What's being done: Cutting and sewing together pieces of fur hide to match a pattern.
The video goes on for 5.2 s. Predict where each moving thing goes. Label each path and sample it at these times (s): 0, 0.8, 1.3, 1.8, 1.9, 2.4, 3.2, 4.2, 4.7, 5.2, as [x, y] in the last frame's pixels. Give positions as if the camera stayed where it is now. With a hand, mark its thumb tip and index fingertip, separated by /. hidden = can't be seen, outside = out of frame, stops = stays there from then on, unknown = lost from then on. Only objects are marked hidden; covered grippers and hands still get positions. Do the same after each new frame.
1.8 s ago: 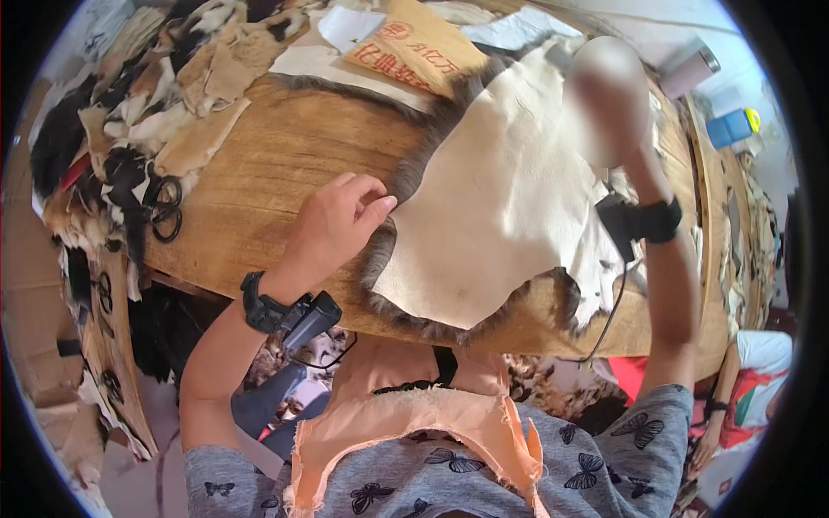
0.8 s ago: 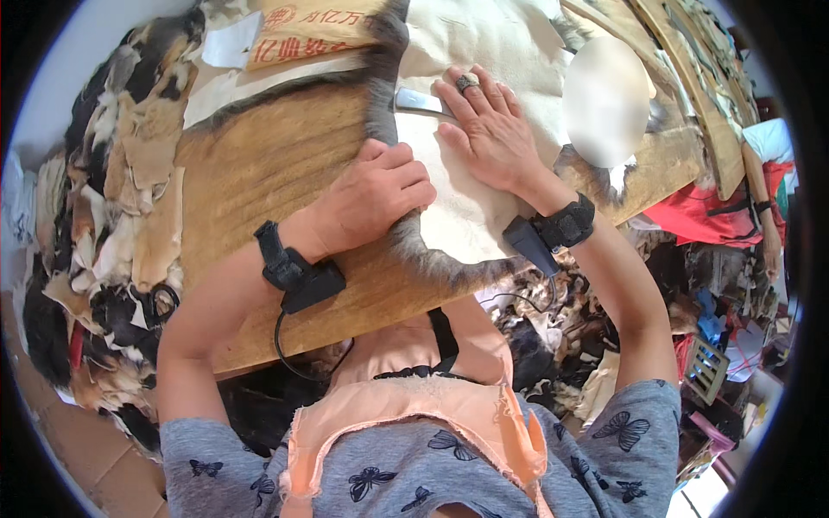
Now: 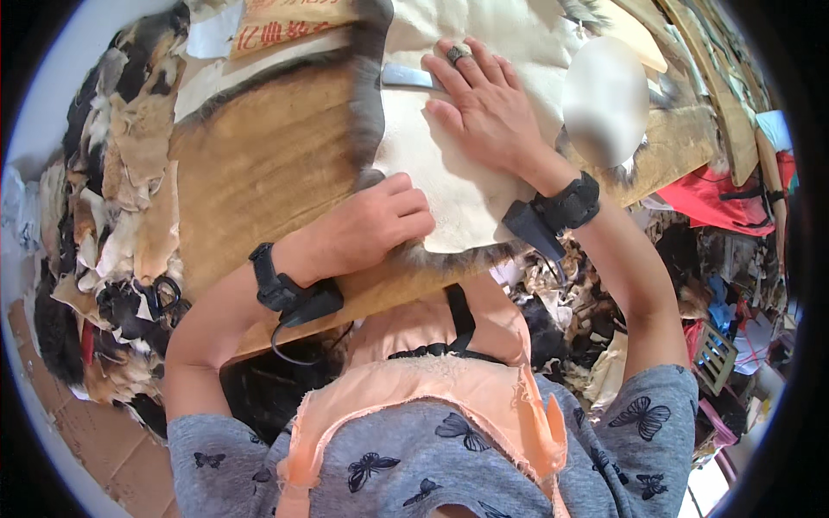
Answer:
large cream fur hide: [473, 117] [486, 74] [484, 47] [474, 65] [477, 65] [470, 72] [475, 77] [481, 72] [478, 56] [491, 55]
silver wide-bladed knife: [414, 78] [415, 76] [443, 73] [480, 131] [470, 137] [446, 157] [445, 175] [443, 152] [442, 145] [432, 98]
left hand: [411, 236]/[421, 229] [413, 257]/[408, 247] [424, 214]/[395, 134] [371, 180]/[377, 164] [375, 184]/[383, 169] [395, 183]/[392, 179] [391, 176]/[387, 173] [380, 162]/[379, 156] [388, 161]/[387, 154] [393, 144]/[394, 156]
right hand: [435, 101]/[435, 58] [441, 101]/[437, 60] [450, 85]/[439, 62] [472, 110]/[448, 100] [454, 119]/[430, 116] [421, 145]/[415, 143] [415, 172]/[411, 170] [415, 154]/[413, 158] [413, 147]/[412, 149] [413, 103]/[413, 111]

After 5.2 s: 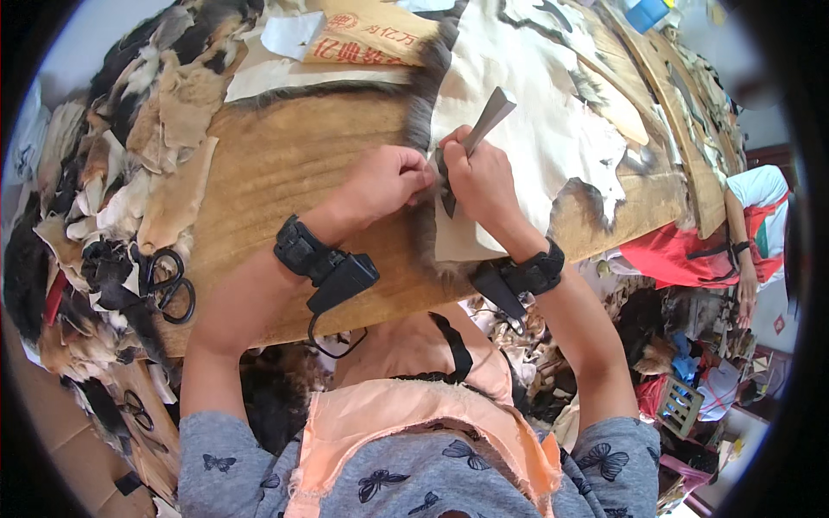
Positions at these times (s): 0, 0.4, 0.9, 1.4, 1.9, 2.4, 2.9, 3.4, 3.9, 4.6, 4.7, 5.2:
large cream fur hide: [518, 117] [504, 140] [506, 127] [507, 122] [508, 102] [506, 121] [506, 121] [506, 121] [545, 149] [365, 166] [381, 170] [366, 185]
silver wide-bladed knife: [469, 142] [486, 212] [481, 188] [465, 157] [466, 125] [465, 112] [475, 99] [625, 199] [661, 230] [625, 56] [620, 57] [607, 65]
thin fur strip: hidden hidden hidden [437, 215] [440, 187] [434, 191] [379, 186] [430, 175] hidden hidden hidden hidden
left hand: [430, 173]/[429, 184] [432, 230]/[428, 239] [438, 226]/[436, 238] [439, 208]/[439, 216] [447, 204]/[449, 211] [435, 211]/[438, 216] [347, 186]/[344, 159] [407, 185]/[410, 170] [493, 200]/[506, 170] [292, 252]/[291, 241] [327, 228]/[324, 209] [331, 196]/[291, 176]
right hand: [454, 143]/[449, 150] [465, 200]/[456, 195] [459, 184]/[449, 186] [448, 154]/[443, 157] [443, 127]/[440, 129] [444, 110]/[440, 111] [458, 98]/[453, 104] [613, 211]/[617, 206] [655, 237]/[656, 237] [626, 72]/[627, 72] [621, 68]/[618, 66] [613, 75]/[609, 66]

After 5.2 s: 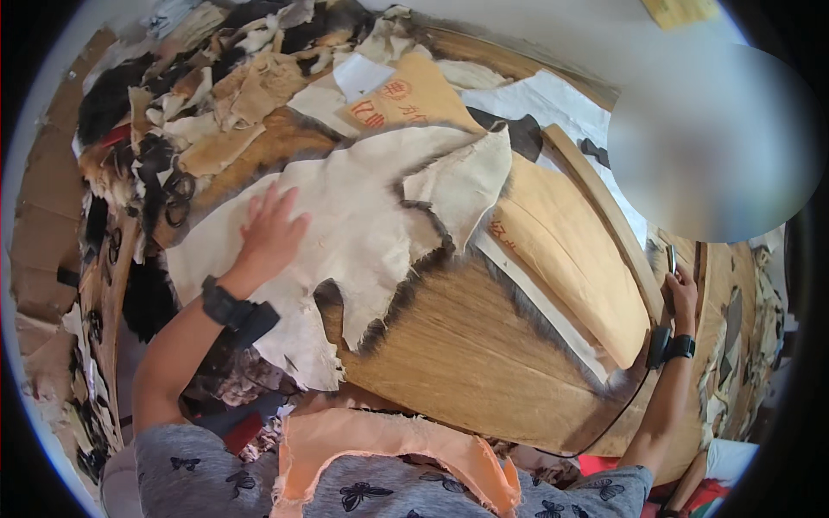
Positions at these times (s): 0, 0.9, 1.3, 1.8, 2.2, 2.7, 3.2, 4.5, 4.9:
large cream fur hide: [330, 233] [336, 243] [382, 344] [427, 325] [384, 301] [376, 289] [347, 247] [400, 306] [381, 297]
silver wide-bladed knife: [672, 263] [673, 277] [674, 284] stops
left hand: [307, 223]/[296, 190] [286, 254]/[278, 212] [314, 273]/[338, 231] [362, 265]/[386, 221] [338, 216]/[343, 192] [289, 152]/[283, 165] [286, 140]/[276, 152] [283, 218]/[271, 226] [277, 219]/[268, 221]
right hand: [672, 276]/[675, 265] [594, 245]/[600, 232] [580, 490]/[583, 480] [615, 419]/[622, 411] [587, 384]/[589, 368] [503, 374]/[525, 329] [501, 389]/[522, 348] [524, 374]/[535, 329] [528, 378]/[540, 335]

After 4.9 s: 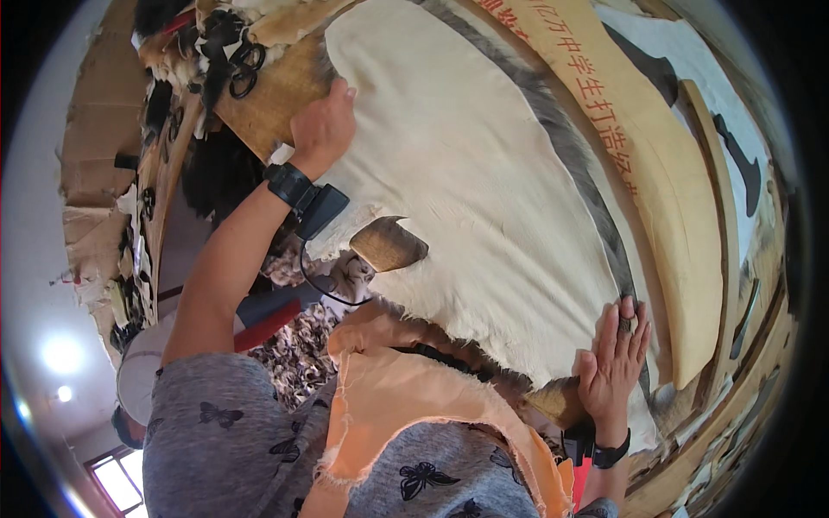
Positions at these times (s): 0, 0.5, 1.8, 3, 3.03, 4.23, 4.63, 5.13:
large cream fur hide: [460, 201] [467, 203] [447, 174] [472, 210] [471, 218] [463, 173] [468, 164] [494, 205]
left hand: [352, 94]/[342, 96] [345, 89]/[334, 93] [473, 41]/[477, 49] [511, 100]/[505, 98] [510, 106]/[503, 103] [447, 64]/[426, 26] [465, 51]/[445, 13] [484, 179]/[509, 131]
right hand: [586, 350]/[615, 306] [587, 342]/[613, 296] [474, 49]/[488, 45] [594, 279]/[600, 300] [592, 284]/[598, 305] [529, 277]/[541, 223] [544, 277]/[551, 227] [530, 312]/[542, 257]

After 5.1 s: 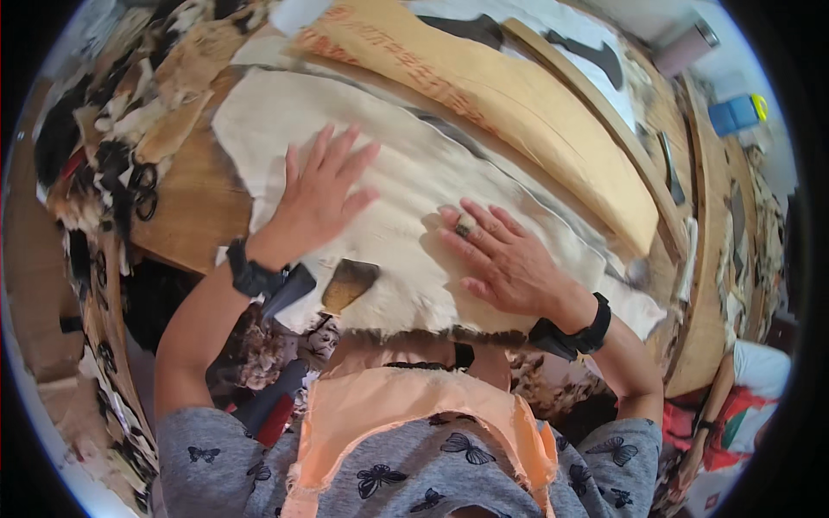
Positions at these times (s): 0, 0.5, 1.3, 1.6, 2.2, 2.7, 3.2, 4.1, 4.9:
large cream fur hide: [389, 214] [468, 244] [483, 254] [483, 251] [476, 241] stops
white and tan paper pattern: [512, 97] [512, 97] [512, 97] [512, 97] [500, 100] [490, 122] [489, 127] [449, 134] [472, 150]
long wooden stick: [615, 123] [615, 123] [615, 123] [615, 123] [583, 106] [579, 110] [576, 116] [627, 117] [627, 117]
left hand: [368, 196]/[370, 148] [436, 248]/[461, 198] [486, 262]/[506, 204] [486, 255]/[505, 199] [480, 87]/[467, 74] [508, 73]/[495, 60] [470, 62]/[460, 62] [403, 229]/[427, 229] [413, 266]/[432, 263]
right hand: [465, 277]/[446, 229] [600, 262]/[605, 246] [622, 278]/[628, 289] [621, 269]/[627, 280] [653, 214]/[669, 194] [646, 203]/[659, 179] [639, 216]/[659, 198] [618, 216]/[616, 190] [642, 277]/[643, 271]

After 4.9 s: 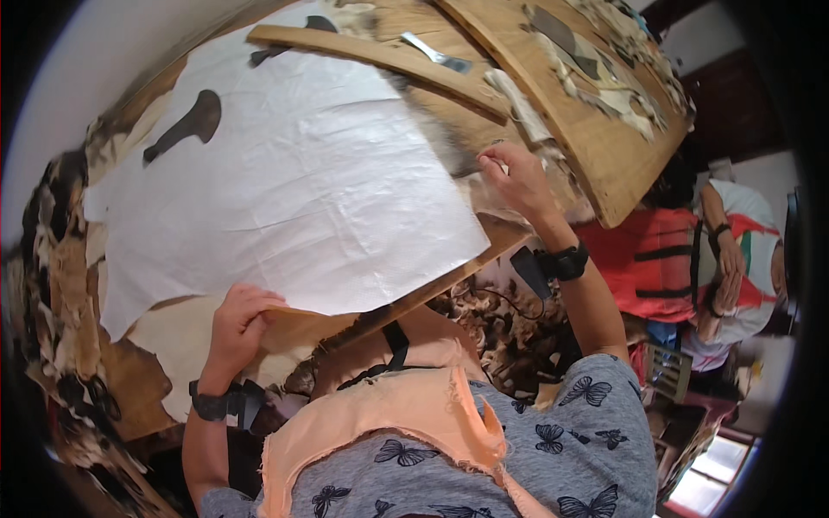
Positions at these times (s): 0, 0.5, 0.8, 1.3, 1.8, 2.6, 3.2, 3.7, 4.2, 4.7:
large cream fur hide: [194, 343] [321, 289] [200, 349] [206, 338] [214, 330] [188, 325] stops
white and tan paper pattern: [285, 188] [282, 170] [276, 197] [232, 199] [231, 194] [240, 190] [206, 183] [211, 186] [259, 188] [298, 192]
left hand: [273, 319]/[282, 306] [226, 278]/[243, 270] [266, 306]/[271, 296] [290, 303]/[293, 303] [290, 302]/[292, 300] [304, 312]/[305, 303] [322, 324]/[320, 317] [307, 345]/[310, 341] [270, 336]/[281, 318] [261, 333]/[269, 318]
right hand: [483, 164]/[483, 157] [483, 190]/[496, 182] [486, 181]/[495, 178] [508, 177]/[520, 176] [523, 180]/[539, 183] [461, 139]/[444, 104] [158, 278]/[137, 257] [160, 287]/[139, 265] [294, 177]/[296, 159] [549, 135]/[549, 133]

